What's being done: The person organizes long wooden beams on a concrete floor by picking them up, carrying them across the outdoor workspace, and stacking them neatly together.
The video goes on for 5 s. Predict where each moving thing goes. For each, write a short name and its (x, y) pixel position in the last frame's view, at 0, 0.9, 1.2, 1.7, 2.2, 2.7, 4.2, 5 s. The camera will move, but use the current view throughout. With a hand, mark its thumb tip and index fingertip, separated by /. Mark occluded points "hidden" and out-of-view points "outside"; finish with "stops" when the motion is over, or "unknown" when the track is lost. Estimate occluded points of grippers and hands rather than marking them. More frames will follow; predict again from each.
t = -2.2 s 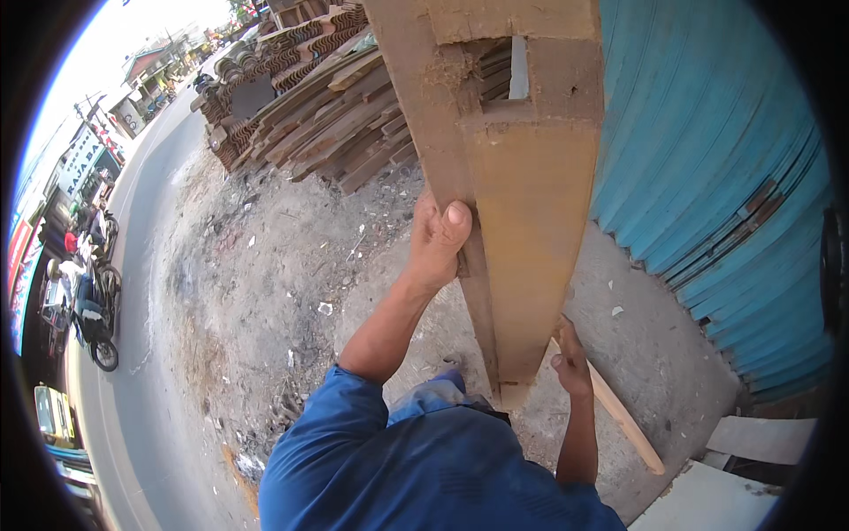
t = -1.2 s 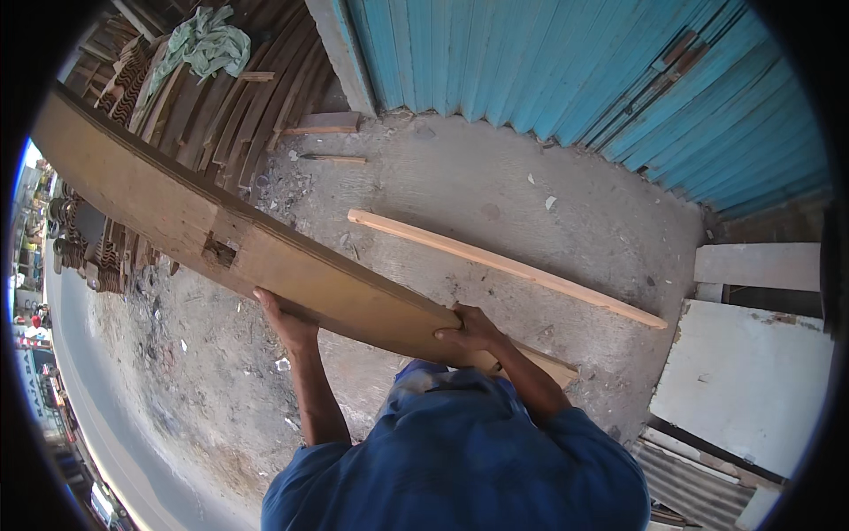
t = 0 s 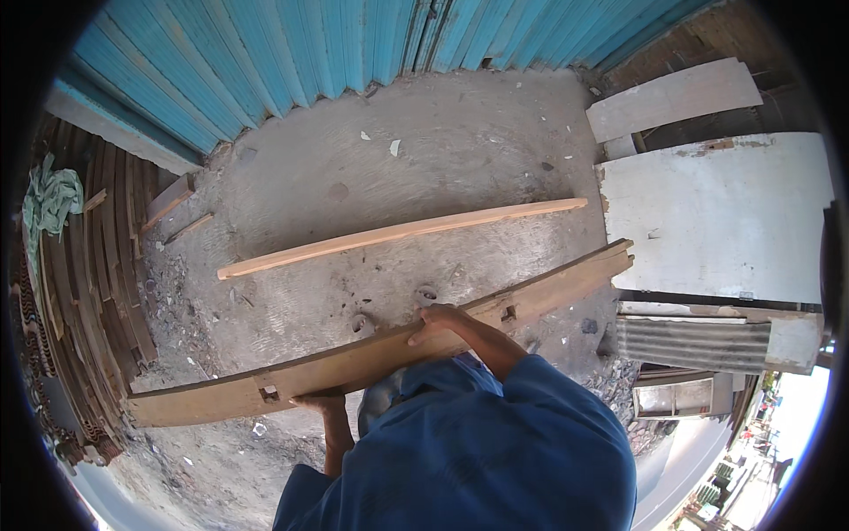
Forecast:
brown wooden beam with square holes: (391, 352) (373, 337) (383, 314) (382, 310) (378, 339) (399, 319) (408, 269) (404, 275)
right hand: (417, 343)/(428, 325) (399, 315)/(411, 293) (416, 282)/(419, 260) (412, 272)/(418, 251) (396, 308)/(408, 295) (425, 287)/(433, 273) (429, 235)/(434, 242) (474, 259)/(476, 261)

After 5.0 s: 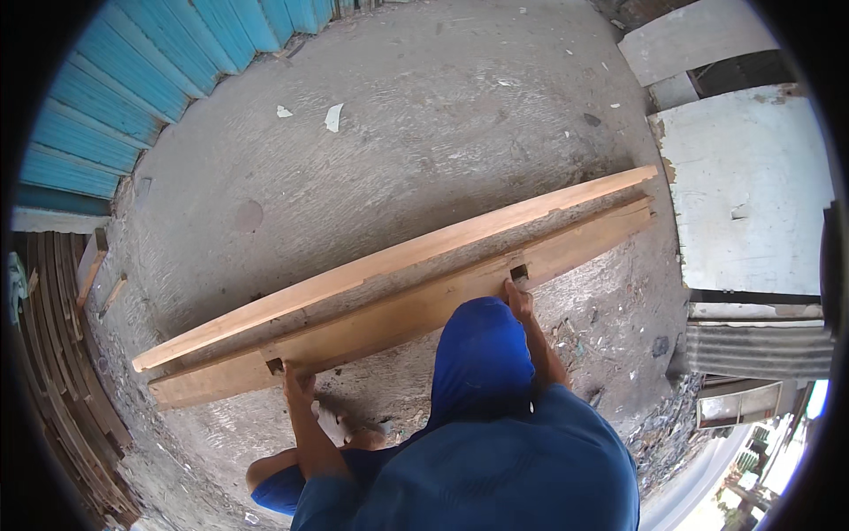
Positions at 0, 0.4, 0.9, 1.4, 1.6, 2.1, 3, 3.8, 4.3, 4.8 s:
brown wooden beam with square holes: (394, 316) (388, 285) (383, 267) stops
pale planed wooden beam: (391, 259) (391, 259) (391, 259) (391, 259) (391, 259) (352, 224) (329, 237) (382, 236) (378, 251) (387, 251)
left hand: (284, 363)/(296, 360) (280, 336)/(282, 333) (283, 327)/(287, 332) (376, 326)/(347, 303) (371, 327)/(343, 301) (324, 360)/(306, 317) (288, 333)/(261, 296) (287, 307)/(267, 275) (288, 317)/(267, 285) (308, 310)/(287, 285)
right hand: (503, 289)/(506, 290) (503, 254)/(499, 261) (482, 251)/(482, 259) (429, 254)/(440, 250) (426, 241)/(434, 248) (385, 237)/(373, 201) (395, 236)/(387, 222) (412, 243)/(406, 220) (412, 262)/(404, 237) (491, 222)/(504, 230)

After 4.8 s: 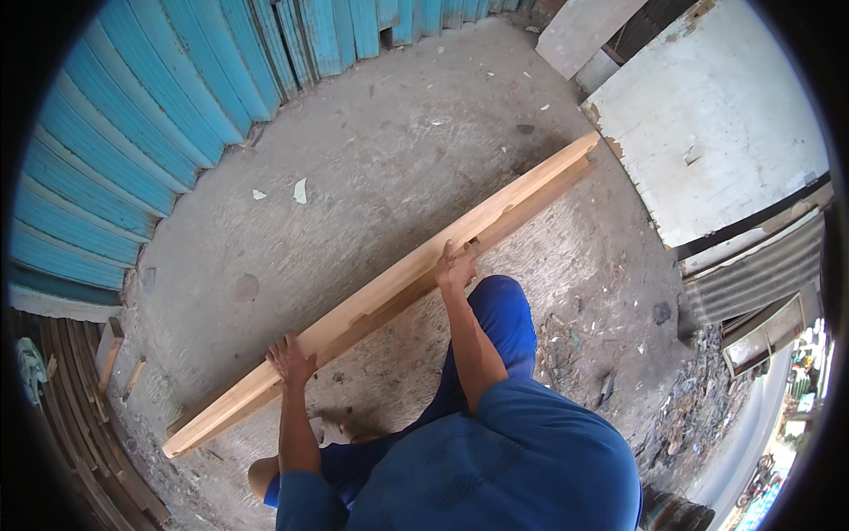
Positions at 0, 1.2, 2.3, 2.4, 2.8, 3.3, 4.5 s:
brown wooden beam with square holes: (378, 317) (375, 314) (434, 270) stops
pale planed wooden beam: (371, 295) (367, 296) (314, 318) (314, 317) (324, 314) (349, 297) (433, 248)
left hand: (311, 355)/(290, 336) (310, 361)/(315, 359) (271, 347)/(272, 371) (270, 348)/(270, 373) (274, 349)/(270, 360) (264, 357)/(264, 363) (291, 474)/(288, 459)
right hand: (448, 245)/(464, 250) (428, 276)/(433, 283) (364, 295)/(349, 270) (365, 290)/(355, 268) (369, 295)/(358, 270) (359, 296)/(347, 280) (486, 489)/(493, 475)

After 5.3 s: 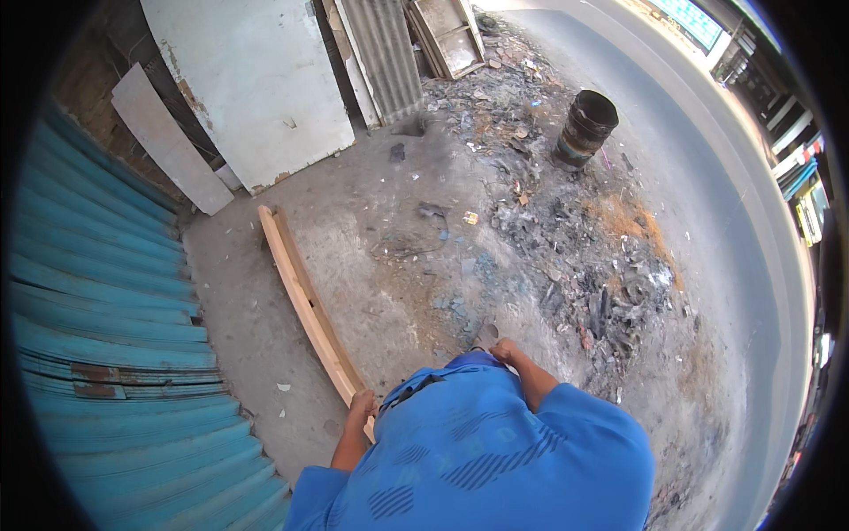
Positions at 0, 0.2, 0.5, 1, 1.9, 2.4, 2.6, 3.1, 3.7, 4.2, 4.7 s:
left hand: (371, 391)/(375, 396) (390, 367)/(392, 370) (391, 349)/(392, 354) (404, 286)/(403, 294) (425, 181)/(425, 187) (477, 99)/(476, 105) (491, 112)/(491, 117) (449, 149)/(440, 155) (553, 213)/(548, 214) (558, 282)/(553, 282) (607, 305)/(600, 298)
right hand: (486, 352)/(497, 354) (499, 341)/(508, 347) (514, 302)/(518, 308) (526, 301)/(526, 309) (547, 199)/(545, 205) (530, 226)/(526, 230) (518, 219)/(515, 228) (522, 215)/(516, 225) (478, 312)/(467, 312) (449, 295)/(439, 296) (518, 378)/(514, 373)

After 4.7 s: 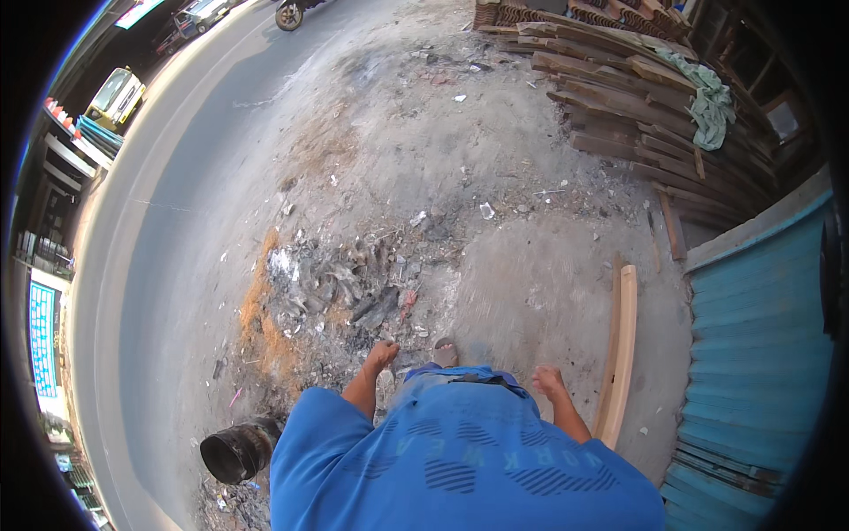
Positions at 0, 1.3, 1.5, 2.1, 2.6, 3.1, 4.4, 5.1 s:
left hand: (397, 346)/(395, 354) (427, 312)/(432, 318) (373, 277)/(382, 280) (404, 262)/(412, 269) (353, 201)/(363, 205) (303, 219)/(311, 223) (228, 346)/(232, 343) (241, 404)/(251, 401)
right hand: (536, 369)/(533, 373) (434, 182)/(438, 186) (410, 178)/(416, 182) (370, 157)/(374, 159) (342, 131)/(345, 132) (295, 147)/(299, 148) (189, 270)/(193, 269) (170, 380)/(173, 376)

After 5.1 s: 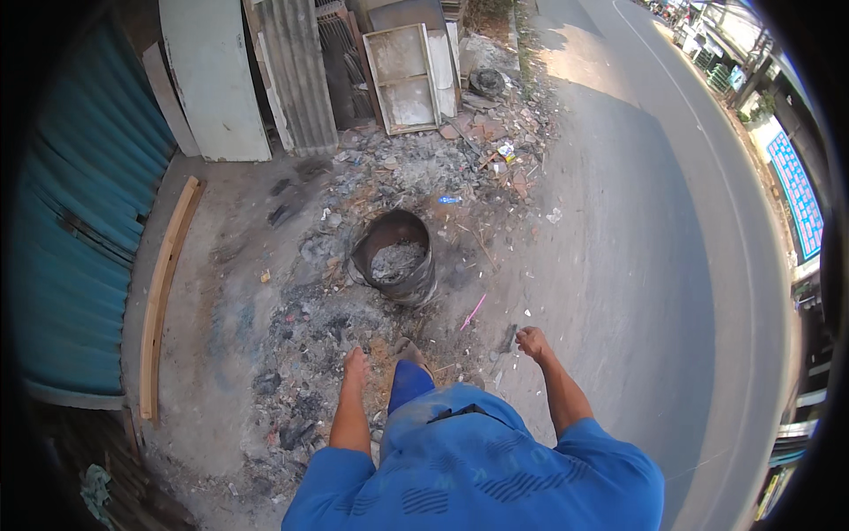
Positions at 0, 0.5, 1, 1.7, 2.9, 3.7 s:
black metal bucket with ash: (397, 258) (397, 258) (400, 262) (397, 272) (372, 463) outside
left hand: (358, 347)/(360, 350) (352, 272)/(351, 282) (361, 258)/(355, 266) (394, 256)/(391, 271) (355, 477)/(366, 472) outside
right hand: (517, 336)/(517, 341) (509, 344)/(510, 351) (491, 303)/(494, 310) (495, 273)/(498, 278) (360, 320)/(365, 320) (231, 455)/(236, 452)

